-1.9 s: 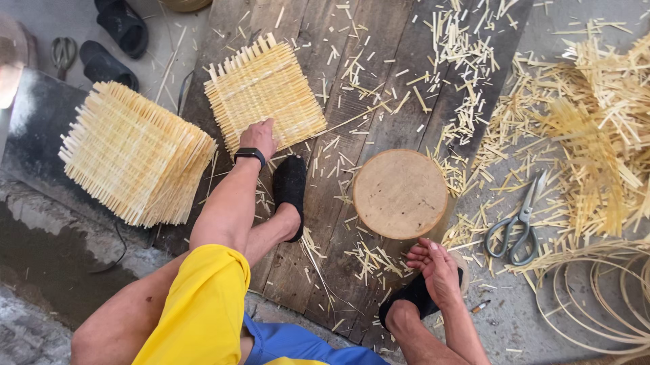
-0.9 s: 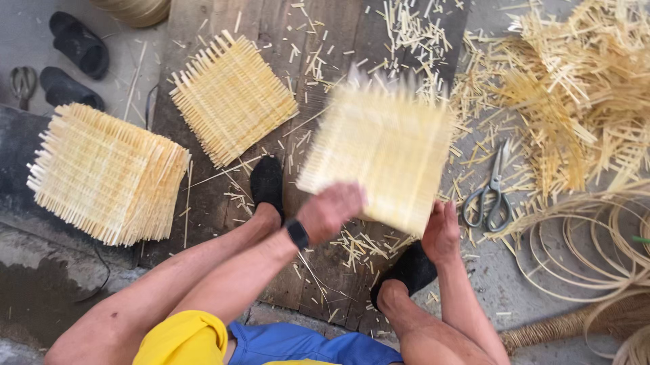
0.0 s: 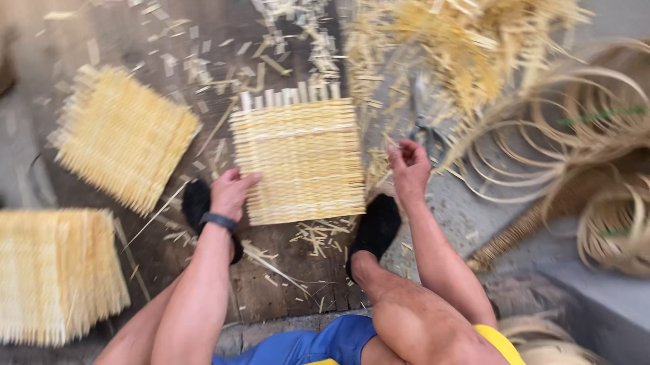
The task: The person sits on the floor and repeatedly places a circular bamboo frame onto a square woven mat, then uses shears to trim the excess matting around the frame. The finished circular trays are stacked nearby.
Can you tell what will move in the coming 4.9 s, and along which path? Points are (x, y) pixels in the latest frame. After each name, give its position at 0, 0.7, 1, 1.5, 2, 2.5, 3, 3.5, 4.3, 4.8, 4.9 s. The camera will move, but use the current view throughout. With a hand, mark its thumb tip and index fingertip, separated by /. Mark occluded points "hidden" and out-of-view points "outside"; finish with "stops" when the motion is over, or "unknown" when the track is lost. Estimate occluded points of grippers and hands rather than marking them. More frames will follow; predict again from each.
circular bamboo frame: hidden (532, 157) (386, 188) (336, 274) (344, 282) (307, 214) (307, 204) (303, 159) stops
left hand: (258, 176)/(252, 168) (205, 151)/(191, 146) (289, 141)/(316, 140) (250, 209)/(295, 218) (252, 177)/(290, 222) (224, 171)/(241, 184) (227, 160)/(231, 185) (256, 158)/(249, 151) (262, 156)/(254, 152) stops
right hand: (391, 148)/(399, 144) (489, 182)/(495, 187) (399, 277)/(405, 261) (297, 234)/(305, 220) (292, 222)/(287, 214) (370, 147)/(354, 169) (368, 137)/(380, 170) (351, 150)/(358, 142) stops

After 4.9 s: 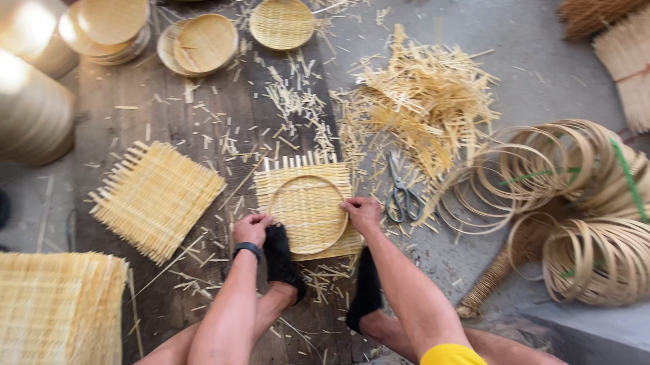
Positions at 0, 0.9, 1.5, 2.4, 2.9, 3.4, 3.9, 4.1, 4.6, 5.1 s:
square woven bamboo mat: (308, 211) (312, 211) (309, 214) (308, 232) (309, 235) (307, 233) (327, 198) (315, 225) (295, 238) (302, 220)
circular bamboo frame: (308, 215) (314, 222) (311, 219) (308, 232) (310, 235) (308, 233) (329, 202) (312, 228) (294, 242) (300, 225)
round wooden mold: hidden hidden hidden hidden hidden hidden hidden (312, 222) (293, 240) (300, 224)
large metal shears: (400, 192) (400, 192) (400, 192) (400, 192) (400, 192) (400, 192) (400, 192) (400, 192) (382, 208) (385, 219)
left hand: (270, 217)/(264, 216) (304, 188)/(302, 185) (303, 184)/(301, 188) (296, 187)/(289, 193) (272, 207)/(274, 221) (275, 208)/(275, 215) (330, 207)/(325, 189) (302, 256)/(315, 241) (318, 261)/(301, 215) (324, 247)/(314, 207)
right hand: (342, 204)/(348, 200) (311, 261)/(290, 224) (286, 261)/(284, 226) (301, 181)/(303, 182) (279, 203)/(297, 200) (281, 196)/(294, 193) (426, 204)/(430, 199) (395, 235)/(397, 230) (382, 239)/(397, 223) (387, 249)/(388, 245)

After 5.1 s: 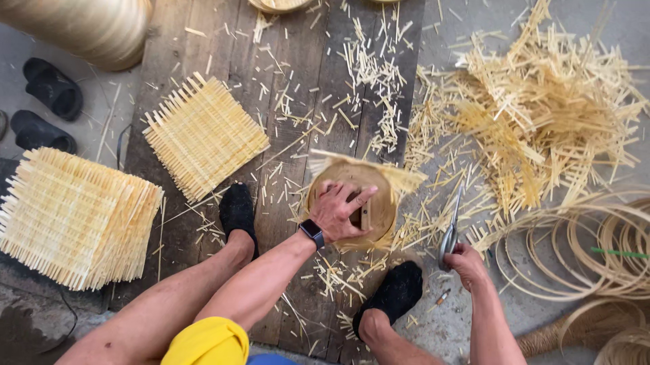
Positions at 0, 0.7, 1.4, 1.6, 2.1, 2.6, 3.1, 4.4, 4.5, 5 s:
square woven bamboo mat: (355, 201) (357, 209) (364, 217) (362, 218) (359, 217) stops
circular bamboo frame: (352, 205) (357, 210) (364, 216) stops
round wooden mold: (352, 204) (358, 209) (365, 217) stops
large metal shears: (452, 228) (432, 234) (417, 213) (420, 217) (427, 217) (421, 217) (423, 216) (416, 218) stops
left hand: (370, 237)/(374, 192) (366, 237)/(347, 185) (366, 242)/(374, 191) (358, 243)/(377, 196) (374, 240)/(367, 189) (373, 233)/(361, 185) (383, 229)/(365, 191) (380, 234)/(365, 192) (381, 224)/(351, 189) (373, 236)/(377, 195)
right hand: (440, 255)/(444, 249) (424, 246)/(445, 231) (421, 222)/(439, 217) (436, 222)/(443, 220) (437, 225)/(448, 225) (434, 227)/(441, 221) (424, 229)/(448, 223) (429, 226)/(435, 221) (416, 224)/(436, 214) (421, 223)/(438, 219)

